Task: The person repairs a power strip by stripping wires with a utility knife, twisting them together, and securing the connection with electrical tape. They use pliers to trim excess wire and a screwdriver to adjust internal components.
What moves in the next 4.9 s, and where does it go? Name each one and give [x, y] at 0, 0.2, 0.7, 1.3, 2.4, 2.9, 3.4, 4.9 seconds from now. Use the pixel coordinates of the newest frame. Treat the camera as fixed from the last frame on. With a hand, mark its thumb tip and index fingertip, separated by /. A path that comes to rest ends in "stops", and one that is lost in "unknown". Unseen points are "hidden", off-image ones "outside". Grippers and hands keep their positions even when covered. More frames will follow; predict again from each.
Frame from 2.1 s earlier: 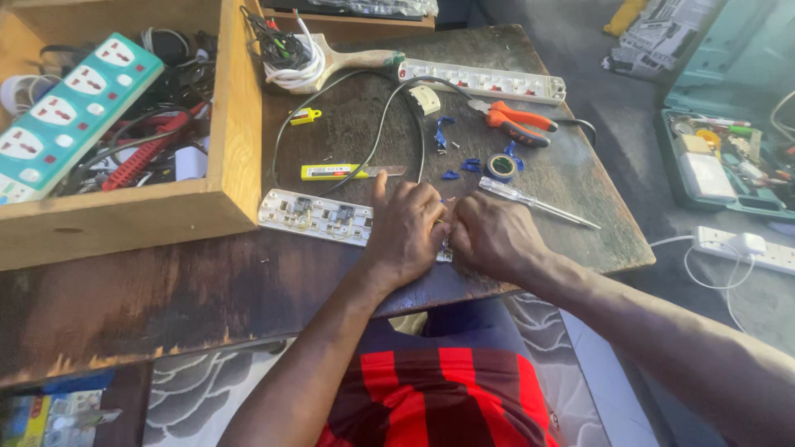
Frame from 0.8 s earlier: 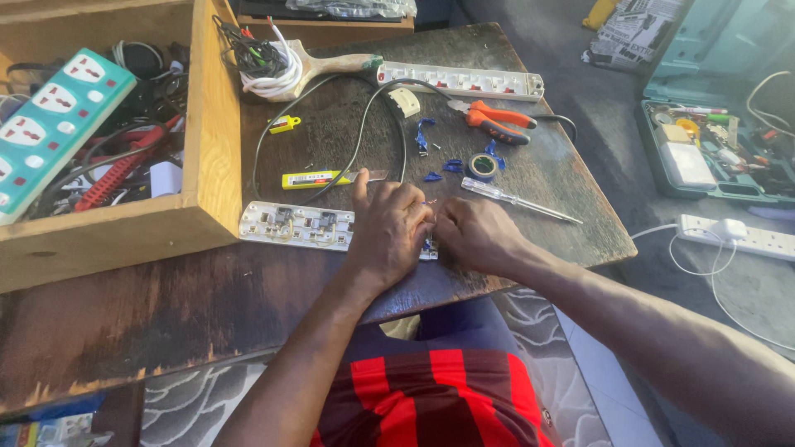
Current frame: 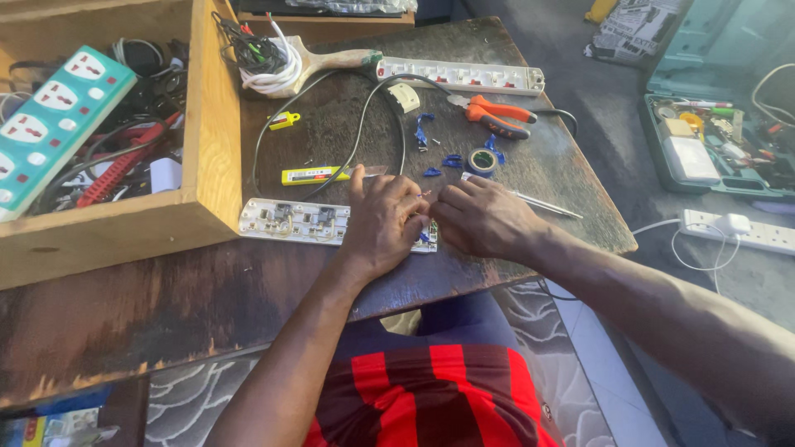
red-handled pliers: hidden hidden hidden hidden hidden hidden [161, 89] [475, 206]
black cord with stripped wires: [400, 123] [399, 121] [397, 121] [388, 104] [388, 104] [388, 104] [388, 104] [396, 125]
left hand: [431, 219]/[424, 213] [428, 220]/[424, 211] [431, 219]/[425, 215] [424, 237]/[425, 225] [80, 147]/[96, 127] [5, 100]/[22, 92] [162, 112]/[162, 106] [428, 214]/[427, 209]
right hand: [443, 229]/[439, 211] [435, 215]/[443, 213] [455, 210]/[454, 209] [471, 128]/[474, 121] [177, 136]/[182, 130] [157, 87]/[148, 71] [263, 151]/[230, 78] [500, 220]/[490, 199]

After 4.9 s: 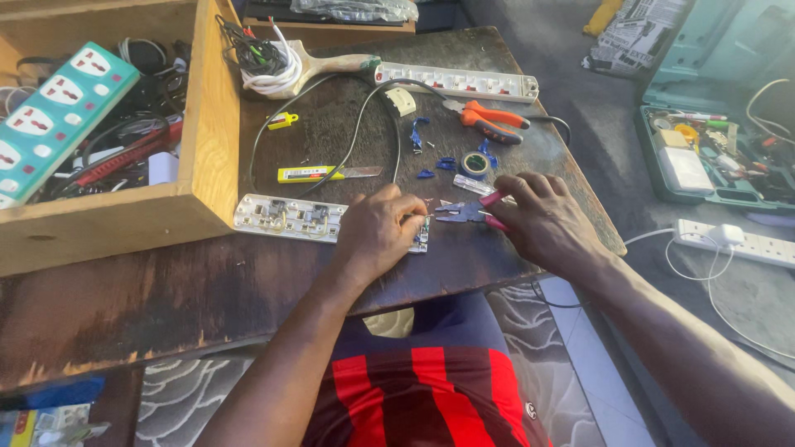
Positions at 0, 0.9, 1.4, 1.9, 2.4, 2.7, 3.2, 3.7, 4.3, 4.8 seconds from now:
red-handled pliers: [472, 212] [468, 216] [468, 216] [471, 220] [481, 226] [468, 217] [469, 215] [476, 223] [483, 212] [469, 210]
right hand: [497, 227]/[487, 206] [496, 232]/[482, 205] [496, 235]/[483, 209] [486, 236]/[491, 223] [490, 253]/[493, 231] [484, 238]/[488, 211] [488, 232]/[494, 211] [479, 239]/[502, 234] [500, 233]/[515, 218] [487, 225]/[498, 198]

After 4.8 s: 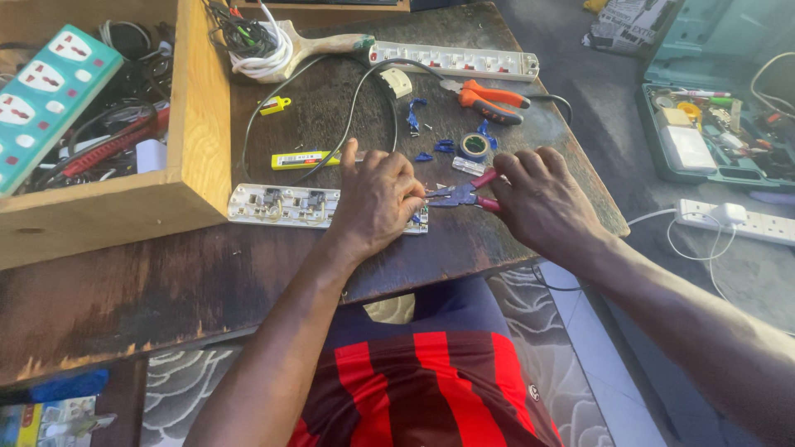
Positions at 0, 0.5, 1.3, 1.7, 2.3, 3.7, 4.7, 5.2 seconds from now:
red-handled pliers: [467, 195] [475, 207] [469, 199] [479, 198] [471, 199] [528, 197] stops
left hand: [426, 202]/[420, 198] [426, 200]/[421, 199] [426, 201]/[423, 200] [425, 201]/[421, 202] [426, 201]/[422, 200] [411, 196]/[416, 192] stops
right hand: [485, 210]/[496, 183] [480, 223]/[512, 229] [484, 215]/[501, 196] [491, 215]/[503, 197] [483, 215]/[498, 207] [441, 213]/[445, 203] [428, 208]/[424, 193] [429, 210]/[438, 197]

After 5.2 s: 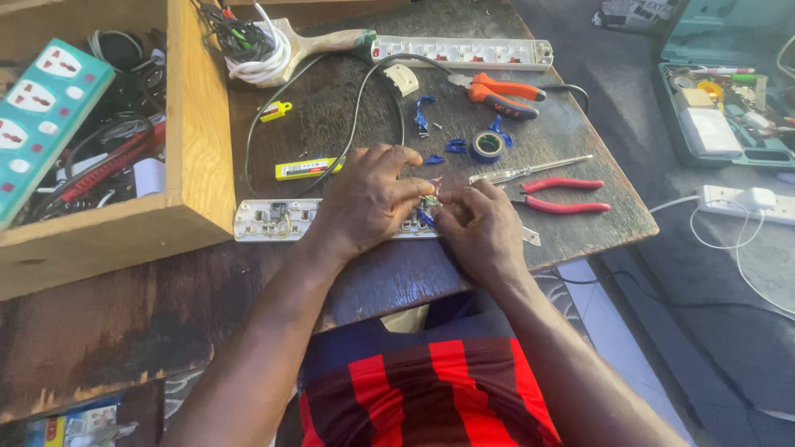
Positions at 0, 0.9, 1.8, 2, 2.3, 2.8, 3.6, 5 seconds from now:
red-handled pliers: [542, 196] [519, 194] [555, 162] [495, 215] [456, 263] [451, 248] stops
left hand: [419, 204]/[431, 189] [429, 204]/[428, 195] [422, 197]/[420, 195] [422, 198]/[420, 194] [430, 198]/[429, 195] stops
right hand: [437, 214]/[445, 201] [527, 203]/[536, 176] [563, 194]/[546, 192] [516, 236]/[480, 228] [470, 259]/[444, 285] [462, 250]/[435, 275] [453, 241]/[436, 273] [452, 240]/[429, 272]

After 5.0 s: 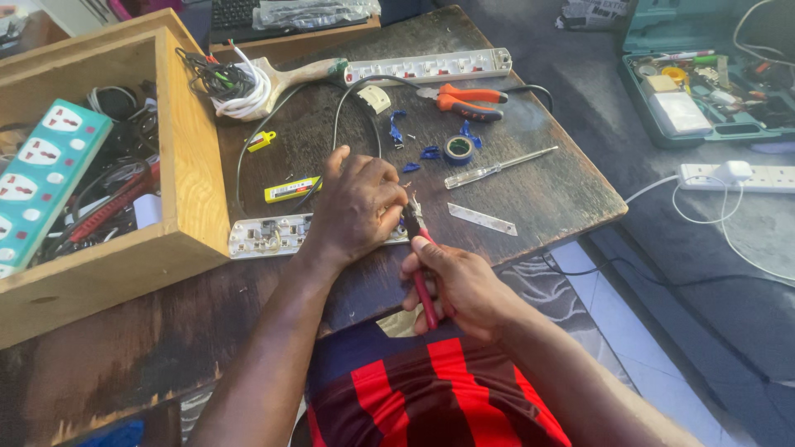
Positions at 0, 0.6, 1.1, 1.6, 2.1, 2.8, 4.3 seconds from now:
red-handled pliers: [417, 242] [518, 128] [401, 109] [410, 124] stops
blue electrical tape roll: [457, 150] [457, 150] [457, 150] [457, 150] [439, 161] [381, 205] [413, 227]
left hand: [404, 205]/[401, 203] [389, 208]/[391, 203] [388, 206]/[396, 199] [383, 195]/[380, 185] [387, 191]/[391, 179] [389, 234]/[373, 188] [395, 245]/[385, 198]
right hand: [423, 240]/[406, 272] [510, 173]/[521, 181] [414, 138]/[423, 121] [437, 122]/[440, 117] [456, 176]/[456, 163] [412, 226]/[406, 212] [429, 225]/[422, 206]

